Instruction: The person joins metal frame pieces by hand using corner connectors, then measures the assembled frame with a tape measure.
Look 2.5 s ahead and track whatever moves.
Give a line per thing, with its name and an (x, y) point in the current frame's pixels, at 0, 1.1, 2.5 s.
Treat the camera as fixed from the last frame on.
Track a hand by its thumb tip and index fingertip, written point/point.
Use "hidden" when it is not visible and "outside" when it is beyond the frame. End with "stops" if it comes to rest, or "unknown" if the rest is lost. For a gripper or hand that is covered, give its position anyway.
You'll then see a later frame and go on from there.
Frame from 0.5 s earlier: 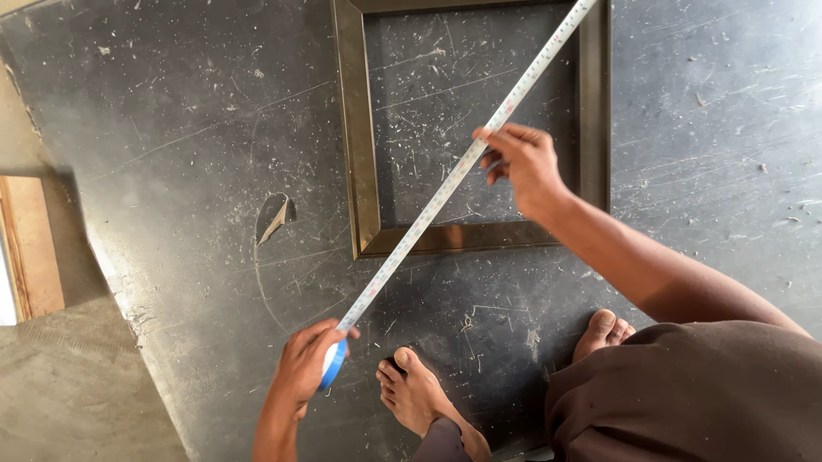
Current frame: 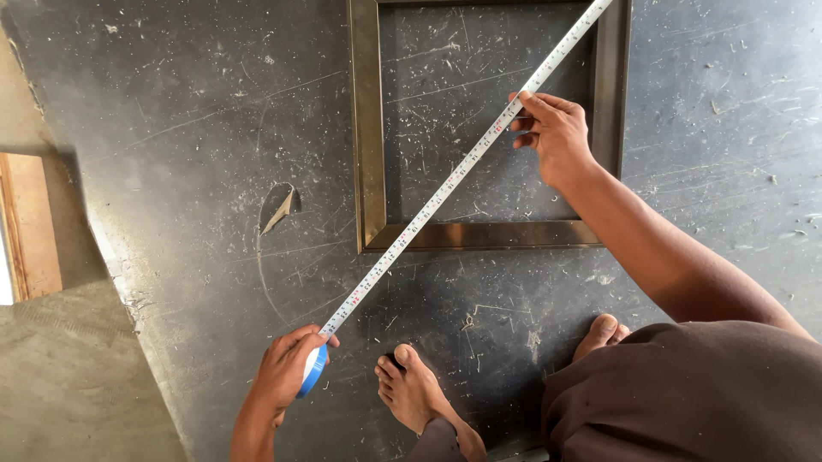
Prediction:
blue and white tape measure: (312, 367) (306, 368) (303, 324)
left hand: (317, 340)/(330, 351) (310, 337)/(324, 346) (310, 293)/(317, 305)
right hand: (523, 93)/(511, 101) (503, 102)/(492, 109) (502, 89)/(495, 99)

